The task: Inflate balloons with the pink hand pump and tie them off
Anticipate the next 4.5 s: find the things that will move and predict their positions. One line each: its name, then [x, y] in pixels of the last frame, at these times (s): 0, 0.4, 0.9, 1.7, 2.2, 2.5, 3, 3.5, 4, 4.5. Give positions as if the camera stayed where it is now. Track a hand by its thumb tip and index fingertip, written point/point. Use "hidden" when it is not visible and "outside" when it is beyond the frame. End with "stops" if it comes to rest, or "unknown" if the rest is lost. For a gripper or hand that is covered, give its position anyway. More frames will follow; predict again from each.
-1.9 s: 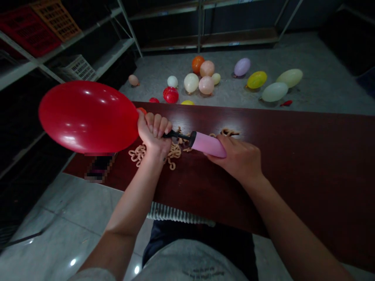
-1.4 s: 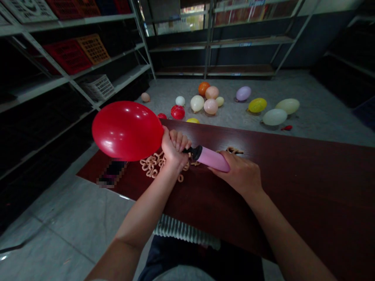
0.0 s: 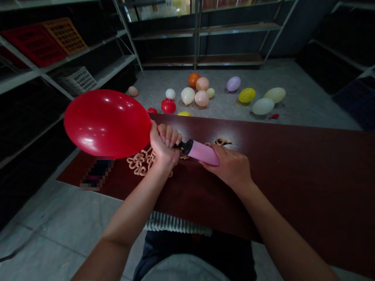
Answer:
red balloon: [108, 123] [99, 125] [88, 134] [88, 129] [107, 125] [92, 128] [85, 137] [84, 130] [117, 121] [96, 132]
pink hand pump: [199, 151] [197, 149] [207, 147] [200, 150] [197, 150] [195, 148] [213, 146] [208, 150] [197, 151] [203, 147]
left hand: [150, 119]/[160, 141] [147, 117]/[157, 139] [133, 119]/[141, 136] [132, 114]/[143, 137] [147, 119]/[156, 142] [137, 120]/[153, 138] [123, 118]/[141, 134] [117, 111]/[137, 136] [152, 117]/[158, 140] [134, 113]/[148, 135]
right hand: [202, 160]/[210, 146] [201, 158]/[210, 146] [211, 155]/[222, 140] [204, 159]/[214, 146] [199, 160]/[209, 147] [199, 158]/[210, 144] [215, 153]/[226, 138] [211, 158]/[219, 143] [201, 161]/[208, 147] [208, 156]/[217, 141]

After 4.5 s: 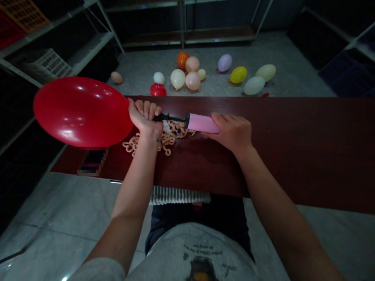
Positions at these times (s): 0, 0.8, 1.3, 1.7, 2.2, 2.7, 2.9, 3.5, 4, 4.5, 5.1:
red balloon: [83, 112] [60, 115] [94, 95] [79, 101] [72, 118] [66, 118] [73, 109] [68, 103] [64, 119] [59, 121] [71, 97]
pink hand pump: [199, 123] [203, 125] [193, 126] [192, 124] [211, 118] [208, 121] [195, 125] [191, 124] [208, 120] [212, 118] [192, 127]
left hand: [122, 90]/[140, 114] [103, 92]/[132, 112] [139, 91]/[154, 115] [126, 91]/[150, 112] [111, 89]/[133, 112] [108, 94]/[135, 112] [121, 93]/[146, 113] [126, 93]/[151, 113] [109, 90]/[136, 116] [108, 87]/[132, 113] [132, 95]/[152, 116]
right hand: [204, 131]/[212, 117] [206, 134]/[213, 118] [196, 138]/[204, 123] [196, 135]/[205, 122] [216, 123]/[224, 111] [209, 129]/[220, 114] [198, 133]/[207, 119] [194, 133]/[203, 118] [211, 125]/[221, 111] [214, 124]/[224, 110] [193, 136]/[202, 123]

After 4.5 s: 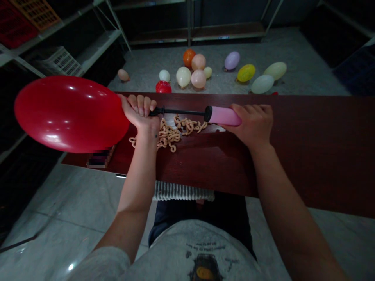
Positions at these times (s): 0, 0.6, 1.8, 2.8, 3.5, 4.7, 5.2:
red balloon: [72, 114] [83, 90] [76, 113] [86, 102] [73, 113] [79, 111] [59, 110]
pink hand pump: [220, 116] [199, 124] [218, 118] [197, 123] [216, 118] [203, 122] [216, 118]
left hand: [118, 82]/[139, 109] [140, 90]/[160, 112] [127, 93]/[138, 111] [148, 93]/[155, 116] [132, 95]/[139, 114] [139, 94]/[147, 113] [124, 91]/[134, 113]
right hand: [221, 122]/[232, 108] [199, 133]/[208, 120] [220, 126]/[232, 112] [200, 131]/[210, 120] [217, 125]/[225, 115] [205, 131]/[216, 116] [218, 125]/[230, 112]

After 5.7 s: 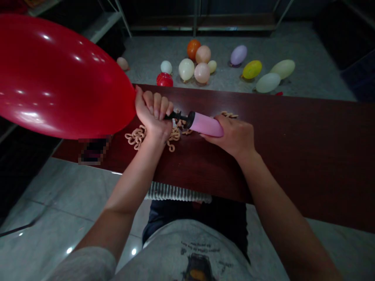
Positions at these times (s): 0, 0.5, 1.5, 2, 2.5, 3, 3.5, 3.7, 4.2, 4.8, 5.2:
red balloon: [62, 78] [61, 90] [54, 97] [62, 77] [58, 92] [56, 105] [61, 96] [72, 87] [63, 89] [66, 100] [74, 92]
pink hand pump: [202, 123] [199, 122] [214, 122] [200, 125] [201, 120] [221, 117] [208, 122] [199, 123] [199, 122] [204, 122] [198, 123]
left hand: [129, 85]/[151, 107] [132, 83]/[155, 108] [108, 80]/[134, 106] [136, 83]/[156, 111] [132, 83]/[149, 109] [119, 84]/[135, 106] [125, 85]/[142, 107] [139, 87]/[153, 109] [141, 85]/[153, 109] [136, 84]/[145, 109] [139, 87]/[154, 109]
right hand: [203, 134]/[216, 120] [201, 133]/[212, 118] [213, 133]/[224, 116] [199, 135]/[209, 119] [205, 131]/[215, 114] [223, 126]/[238, 108] [209, 132]/[220, 117] [200, 134]/[211, 118] [201, 133]/[212, 116] [207, 133]/[216, 116] [199, 135]/[211, 120]

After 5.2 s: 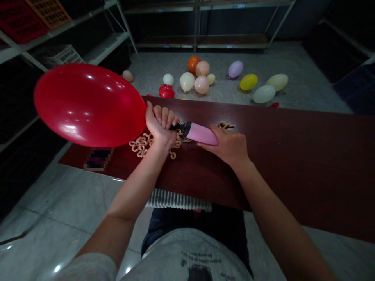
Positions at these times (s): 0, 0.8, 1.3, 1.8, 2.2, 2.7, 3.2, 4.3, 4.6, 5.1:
red balloon: [90, 105] [85, 106] [81, 112] [91, 104] [76, 108] [67, 117] [82, 106] [75, 110] [77, 111] [85, 97]
pink hand pump: [198, 133] [205, 131] [211, 133] [197, 134] [198, 132] [213, 130] [201, 133] [208, 130] [207, 132] [198, 132]
left hand: [145, 100]/[158, 119] [147, 100]/[151, 118] [142, 100]/[146, 120] [155, 103]/[160, 123] [148, 100]/[155, 120] [133, 99]/[138, 117] [144, 98]/[151, 117] [139, 97]/[144, 116] [139, 98]/[144, 116] [153, 99]/[160, 118]
right hand: [199, 143]/[209, 130] [207, 140]/[218, 125] [213, 140]/[220, 126] [199, 144]/[208, 131] [200, 142]/[209, 128] [215, 140]/[225, 124] [201, 143]/[211, 129] [210, 140]/[220, 126] [207, 141]/[217, 128] [197, 143]/[208, 131]

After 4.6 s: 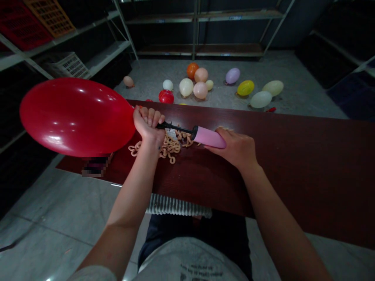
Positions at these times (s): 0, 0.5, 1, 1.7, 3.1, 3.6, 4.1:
red balloon: [78, 117] [86, 103] [78, 108] [97, 110] hidden outside [64, 23]
pink hand pump: [206, 137] [197, 137] [198, 136] [197, 138] [213, 126] [218, 125] [206, 130]
left hand: [139, 104]/[144, 121] [153, 105]/[159, 123] [148, 104]/[151, 122] [154, 106]/[159, 125] outside/[168, 11] [205, 64]/[203, 80] [165, 74]/[169, 82]
right hand: [206, 146]/[215, 133] [196, 147]/[206, 136] [199, 147]/[208, 132] [200, 146]/[207, 134] [216, 135]/[211, 131] unknown

